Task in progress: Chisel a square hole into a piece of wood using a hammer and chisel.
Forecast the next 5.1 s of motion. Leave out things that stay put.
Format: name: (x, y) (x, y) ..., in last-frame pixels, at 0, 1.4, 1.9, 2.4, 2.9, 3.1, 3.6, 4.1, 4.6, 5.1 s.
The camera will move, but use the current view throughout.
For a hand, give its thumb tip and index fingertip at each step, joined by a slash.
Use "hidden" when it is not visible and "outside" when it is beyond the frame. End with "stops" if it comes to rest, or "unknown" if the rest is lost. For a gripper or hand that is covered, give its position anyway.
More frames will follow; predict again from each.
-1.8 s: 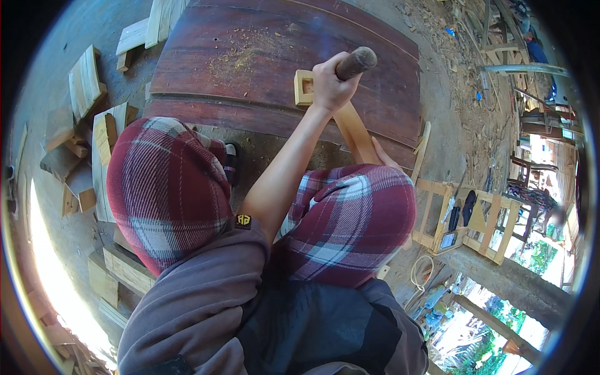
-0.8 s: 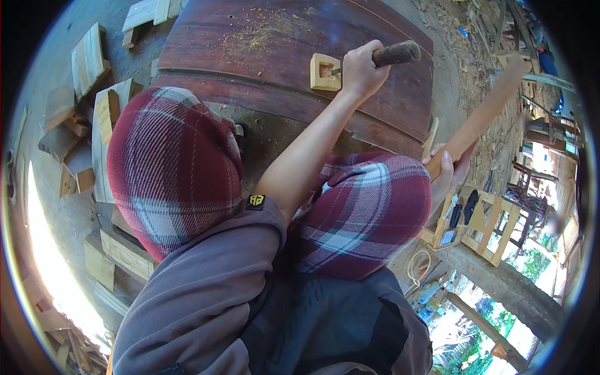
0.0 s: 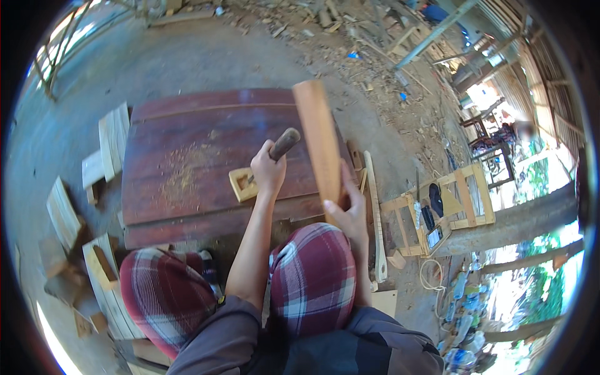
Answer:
chisel with dark handle: (276, 153) (281, 150) (288, 152) (285, 151) (289, 160) (288, 147) (277, 154) (278, 151) stops
long wooden mallet stick: (322, 145) (368, 149) (331, 154) (342, 152) (363, 150) (353, 150) (335, 146) (366, 140) (335, 145) (359, 143)
left hand: (281, 150)/(277, 152) (290, 147)/(285, 147) (297, 147)/(292, 145) (296, 146)/(291, 144) (301, 156)/(297, 152) (298, 144)/(293, 140) (287, 146)/(281, 149) (287, 144)/(281, 146) (291, 140)/(285, 141) (295, 142)/(289, 143)
right hand: (326, 204)/(341, 163) (346, 194)/(363, 163) (338, 198)/(350, 166) (344, 195)/(357, 165) (350, 197)/(360, 172) (348, 198)/(358, 170) (341, 202)/(352, 169) (357, 200)/(364, 164) (339, 195)/(349, 168) (346, 192)/(359, 169)

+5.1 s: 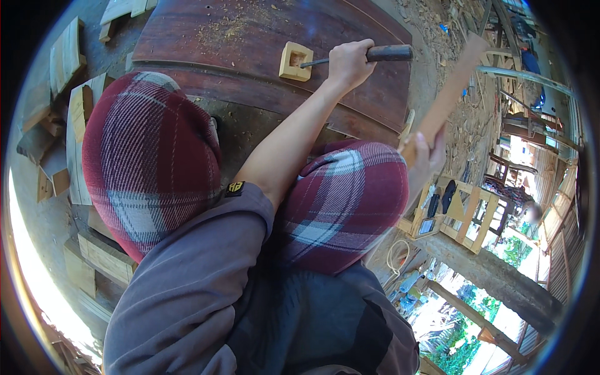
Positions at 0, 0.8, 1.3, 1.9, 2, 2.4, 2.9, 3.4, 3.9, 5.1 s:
chisel with dark handle: (358, 55) (362, 57) (353, 61) (352, 54) (350, 54) (353, 58) (350, 56) (348, 62) (341, 56) (346, 63)
long wooden mallet stick: (445, 101) (413, 88) (411, 91) (405, 87) (401, 88) (410, 80) (408, 81) (436, 97) (398, 75) (417, 89)
left hand: (377, 56)/(371, 53) (377, 57)/(372, 53) (372, 64)/(368, 58) (370, 59)/(361, 53) (368, 57)/(359, 53) (366, 62)/(360, 58) (364, 63)/(358, 58) (362, 65)/(358, 59) (361, 60)/(356, 56) (365, 67)/(360, 62)
right hand: (409, 135)/(426, 122) (394, 127)/(415, 112) (392, 123)/(413, 114) (389, 123)/(408, 109) (385, 125)/(404, 107) (393, 129)/(412, 110) (391, 128)/(414, 110) (402, 130)/(429, 116) (383, 124)/(407, 106) (398, 126)/(416, 109)

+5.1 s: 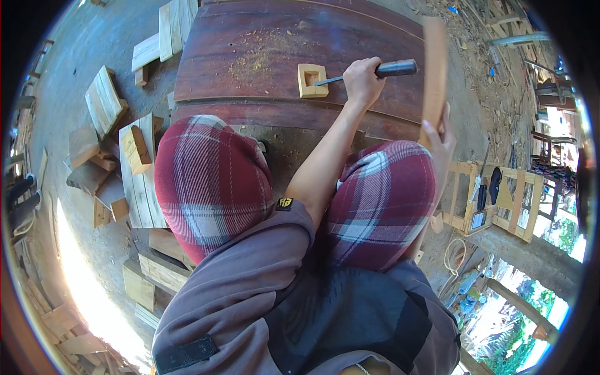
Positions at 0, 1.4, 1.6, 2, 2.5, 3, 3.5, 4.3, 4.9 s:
chisel with dark handle: (367, 72) (358, 72) (363, 66) (277, 23) (353, 54) (380, 68) (375, 58) (377, 65) (375, 65)
long wooden mallet stick: (435, 82) (411, 77) (419, 75) (375, 103) (375, 111) (397, 110) (401, 107) (466, 95) (451, 84)
left hand: (385, 72)/(379, 68) (379, 72)/(374, 67) (380, 68)/(376, 61) (287, 14)/(287, 24) (366, 53)/(358, 47) (396, 72)/(393, 64) (390, 60)/(384, 52) (393, 68)/(387, 62) (393, 68)/(387, 63)
right hand: (425, 122)/(440, 102) (408, 120)/(423, 98) (414, 127)/(428, 102) (391, 128)/(392, 117) (399, 124)/(387, 123) (404, 141)/(409, 120) (408, 143)/(417, 121) (434, 133)/(451, 114) (432, 127)/(450, 109)

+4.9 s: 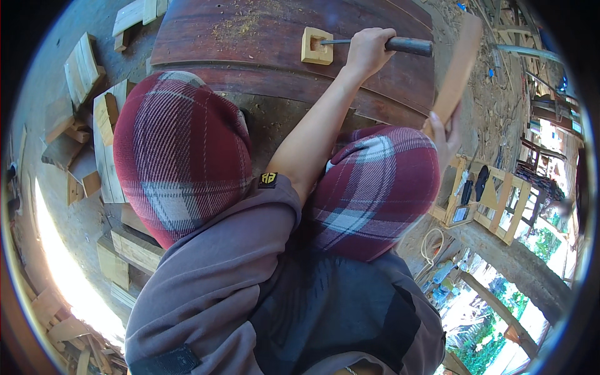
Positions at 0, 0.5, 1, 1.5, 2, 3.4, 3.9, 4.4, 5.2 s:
chisel with dark handle: (377, 42) (380, 44) (377, 43) (377, 43) (373, 43) (368, 46) (371, 53) (372, 43) (372, 28)
long wooden mallet stick: (457, 75) (450, 74) (446, 71) (461, 83) (435, 73) (458, 84) (438, 72) (436, 65) (460, 74)
left hand: (396, 48)/(391, 42) (397, 49)/(393, 43) (395, 49)/(391, 42) (395, 47)/(392, 40) (394, 49)/(391, 41) (389, 52)/(387, 44) (390, 62)/(390, 53) (393, 51)/(391, 42) (393, 31)/(385, 24)
right hand: (432, 115)/(451, 100) (429, 118)/(441, 107) (427, 113)/(446, 99) (431, 113)/(448, 105) (421, 112)/(441, 99) (428, 113)/(442, 107) (423, 114)/(439, 101) (421, 116)/(440, 99) (435, 120)/(455, 105)

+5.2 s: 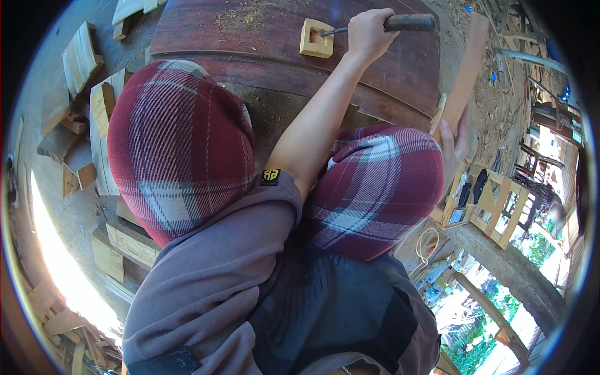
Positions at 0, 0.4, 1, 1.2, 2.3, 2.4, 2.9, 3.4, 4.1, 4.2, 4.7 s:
chisel with dark handle: (378, 24) (379, 30) (377, 33) (377, 35) (377, 31) (378, 32) (371, 25) (373, 32) (366, 35) stops
long wooden mallet stick: (466, 77) (485, 91) (455, 74) (440, 67) (449, 70) (451, 72) (449, 72) (450, 74) (448, 74) (427, 71) (434, 72)
left hand: (400, 29)/(392, 21) (402, 37)/(396, 29) (399, 40)/(394, 33) (399, 42)/(395, 35) (399, 35)/(394, 27) (400, 36)/(395, 27) (394, 29)/(387, 21) (393, 39)/(389, 32) (388, 44)/(386, 37) (389, 47)/(388, 40) (386, 44)/(384, 37)
right hand: (438, 122)/(458, 107) (446, 123)/(458, 109) (436, 112)/(454, 101) (424, 109)/(442, 97) (436, 119)/(451, 106) (437, 120)/(452, 107) (435, 122)/(451, 109) (430, 113)/(450, 99) (423, 108)/(441, 96) (414, 105)/(436, 91) (423, 108)/(440, 95)

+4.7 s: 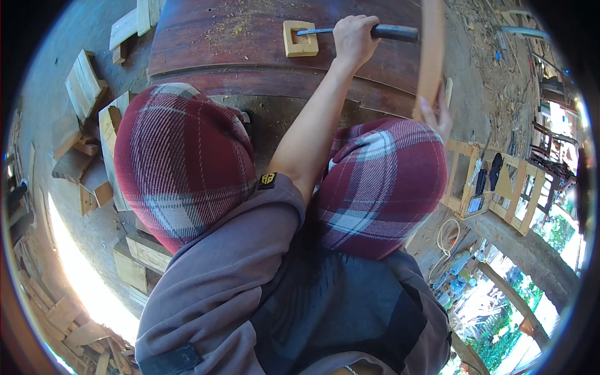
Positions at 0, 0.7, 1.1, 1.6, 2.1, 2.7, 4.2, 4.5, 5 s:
chisel with dark handle: (359, 31) (350, 26) (345, 26) (346, 26) (331, 26) (346, 22) (369, 28) (371, 33) (365, 33)
long wooden mallet stick: (431, 56) (421, 54) (427, 54) (445, 65) (397, 43) (410, 52) (438, 56) (450, 62) (432, 54)
small wood block with square hole: (300, 38) (290, 38) (286, 39) (286, 37) (274, 40) (284, 36) (308, 37) stops
left hand: (379, 34)/(375, 27) (371, 30)/(367, 23) (365, 27)/(362, 21) (364, 28)/(360, 22) (355, 26)/(351, 20) (368, 23)/(362, 15) (393, 31)/(385, 26) (394, 37)/(388, 31) (386, 39)/(383, 31)
right hand: (424, 95)/(442, 80) (416, 92)/(430, 78) (414, 92)/(426, 77) (409, 89)/(417, 81) (396, 85)/(409, 72) (406, 90)/(417, 77) (438, 100)/(448, 86) (434, 97)/(444, 87) (426, 93)/(441, 81)

